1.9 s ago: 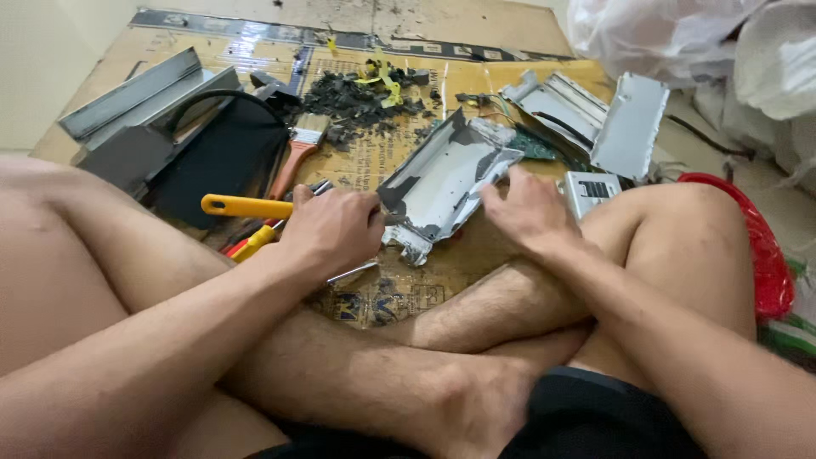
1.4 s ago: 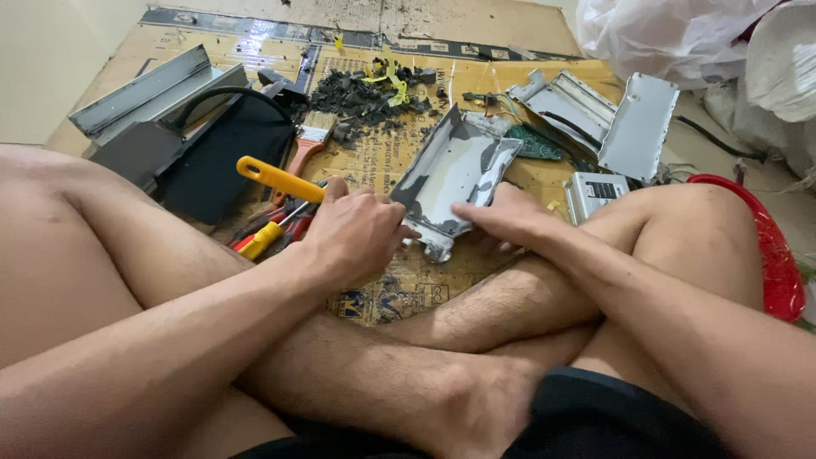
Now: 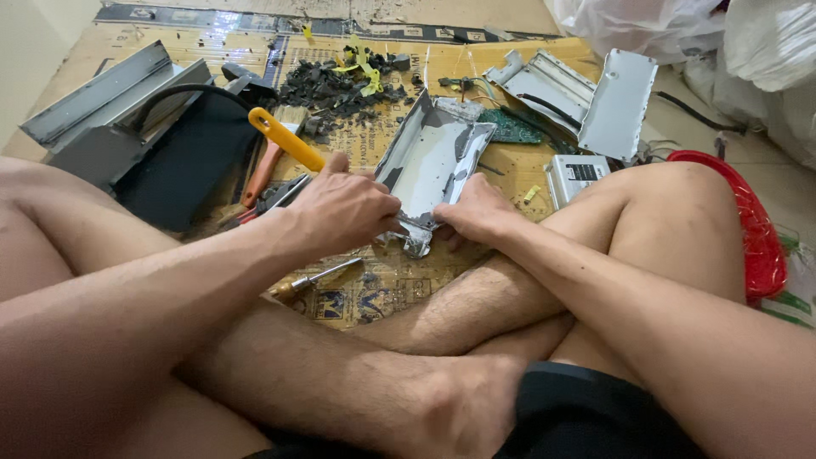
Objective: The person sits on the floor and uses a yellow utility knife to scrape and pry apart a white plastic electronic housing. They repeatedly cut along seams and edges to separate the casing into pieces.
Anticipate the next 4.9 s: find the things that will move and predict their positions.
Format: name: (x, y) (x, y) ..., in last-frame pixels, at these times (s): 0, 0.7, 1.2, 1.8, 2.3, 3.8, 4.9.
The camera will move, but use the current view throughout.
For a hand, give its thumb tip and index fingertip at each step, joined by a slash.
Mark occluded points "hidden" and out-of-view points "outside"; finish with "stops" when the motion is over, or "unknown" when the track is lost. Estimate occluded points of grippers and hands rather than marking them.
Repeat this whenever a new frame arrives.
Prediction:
yellow utility knife: (303, 153) (322, 156) (311, 151) (303, 154) (299, 165) (226, 237) (368, 214)
white housing with gray residue: (431, 166) (427, 162) (432, 165) (432, 164) (428, 168) (464, 168) (469, 183)
left hand: (394, 218)/(380, 223) (404, 229)/(393, 231) (395, 219)/(384, 225) (395, 223)/(384, 226) (393, 221)/(385, 231) (346, 192)/(342, 207) (362, 219)/(358, 230)
right hand: (432, 216)/(455, 223) (427, 211)/(468, 185) (437, 214)/(474, 188) (426, 223)/(465, 197) (431, 215)/(469, 187) (427, 207)/(432, 199) (423, 239)/(430, 239)

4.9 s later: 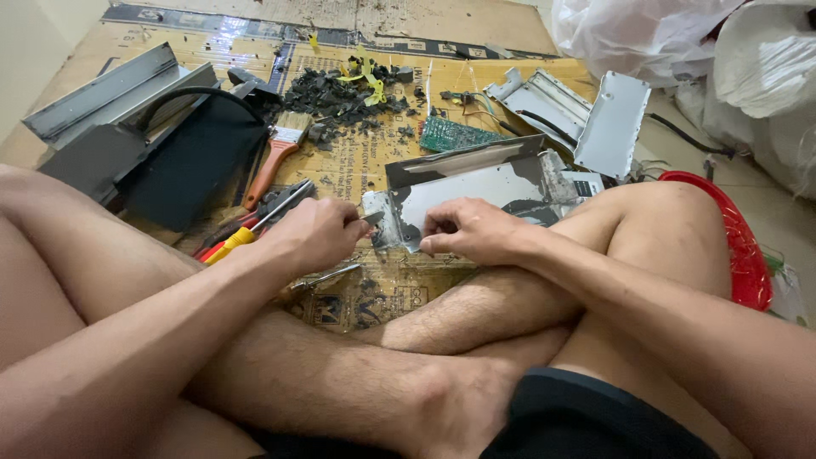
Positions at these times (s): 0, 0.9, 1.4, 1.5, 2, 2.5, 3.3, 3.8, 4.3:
yellow utility knife: (370, 221) (249, 241) (256, 228) (257, 222) (260, 231) (253, 230) (256, 230) (268, 233) (264, 236)
right hand: (423, 247)/(429, 248) (456, 182)/(456, 153) (414, 247)/(412, 202) (412, 249)/(415, 203) (422, 241)/(415, 200) stops

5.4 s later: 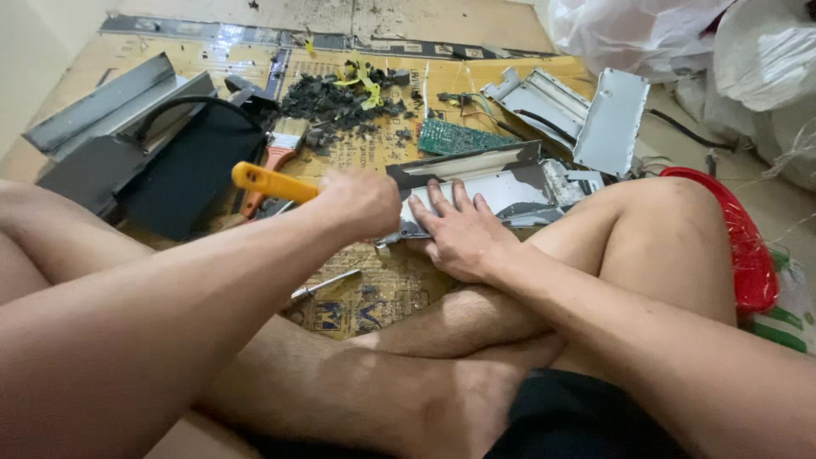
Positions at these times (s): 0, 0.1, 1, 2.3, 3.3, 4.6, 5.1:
yellow utility knife: (296, 190) (293, 184) (292, 198) (281, 218) (229, 226) (243, 230) (242, 240)
left hand: (392, 206)/(375, 213) (393, 199)/(376, 210) (393, 226)/(382, 224) (379, 205)/(371, 213) (353, 223)/(335, 237) (342, 227)/(340, 237) (351, 225)/(348, 236)

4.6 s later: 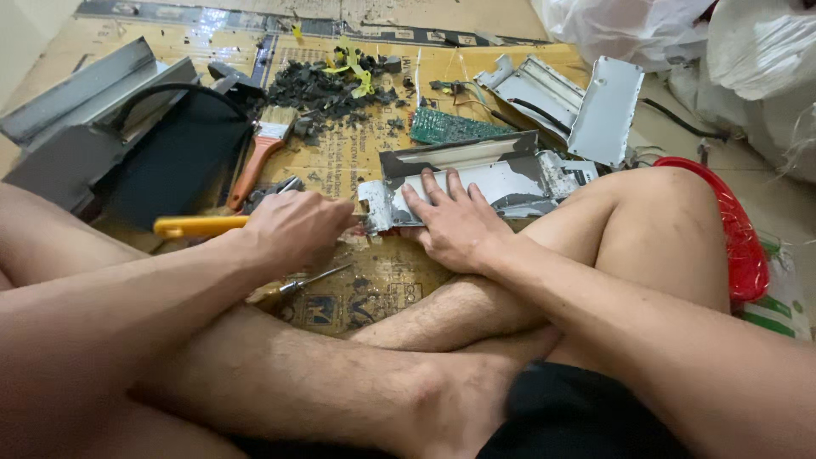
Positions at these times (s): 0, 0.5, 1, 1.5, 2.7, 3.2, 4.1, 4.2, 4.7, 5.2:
yellow utility knife: (229, 224) (228, 235) (232, 233) (230, 237) (230, 235) (238, 240) (209, 266) (342, 217) (212, 252) (237, 248)
left hand: (332, 220)/(330, 231) (342, 219)/(338, 230) (342, 240)/(337, 239) (353, 214)/(336, 228) (351, 218)/(336, 231) (353, 226)/(348, 241) (311, 235)/(319, 238) (331, 228)/(338, 229) (331, 227)/(318, 237) (362, 230)/(341, 239)
right hand: (408, 231)/(408, 192) (411, 233)/(407, 193) (418, 235)/(405, 193) (410, 230)/(412, 190) (414, 228)/(411, 191) (406, 227)/(411, 188) (386, 210)/(425, 158) (385, 212)/(426, 158) (382, 229)/(418, 185) (382, 230)/(417, 185)

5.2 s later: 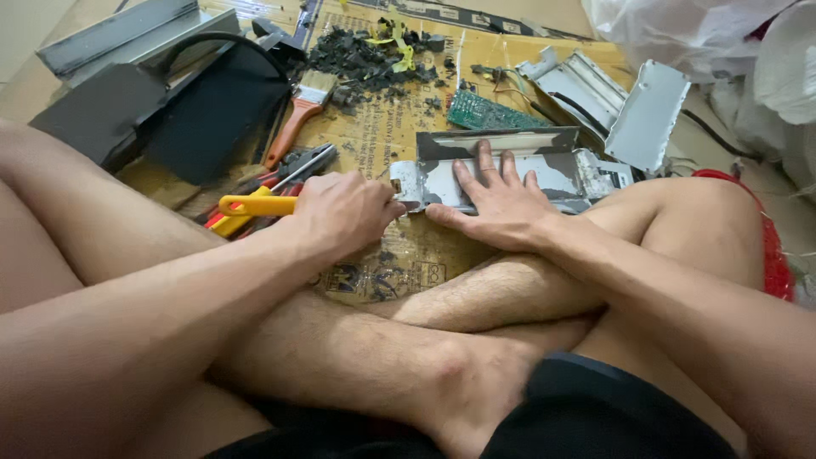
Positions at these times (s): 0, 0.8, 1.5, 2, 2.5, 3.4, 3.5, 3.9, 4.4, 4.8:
yellow utility knife: (281, 205) (263, 209) (278, 194) (278, 191) (209, 175) (212, 189) (213, 190) (214, 197) hidden hidden
orange-handled paintbrush: (301, 111) (301, 111) (301, 111) (301, 111) (301, 111) (376, 175) (341, 129) (376, 177) (383, 178) (285, 102)
left hand: (402, 204)/(378, 211) (377, 188)/(358, 205) (378, 191)/(364, 206) (386, 198)/(370, 208) (344, 164)/(328, 177) (345, 165)/(340, 179) (332, 132)/(328, 150) (360, 159)/(361, 153) (353, 158)/(366, 166) (302, 133)/(274, 110)

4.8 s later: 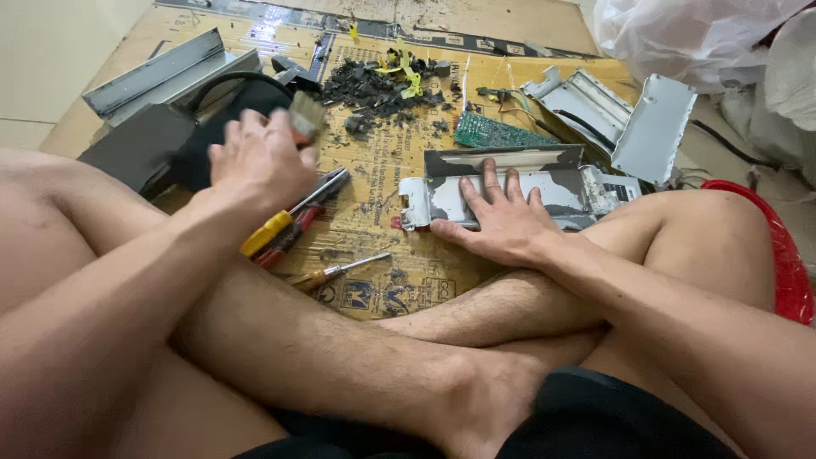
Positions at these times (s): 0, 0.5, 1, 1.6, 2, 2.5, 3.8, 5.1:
yellow utility knife: hidden hidden (248, 205) (322, 128) (347, 125) (342, 112) (322, 127) (307, 181)
left hand: (313, 159)/(287, 139) (313, 216)/(305, 205) (281, 190)/(265, 177) (414, 178)/(385, 170) (409, 185)/(390, 178) (413, 198)/(386, 178) (420, 185)/(380, 175) (412, 192)/(385, 198)
right hand: (431, 222)/(466, 182) (430, 217)/(464, 181) (431, 220)/(464, 181) (431, 233)/(463, 184) (435, 222)/(463, 182) (437, 224)/(464, 183) (437, 230)/(464, 185) (440, 254)/(440, 211)

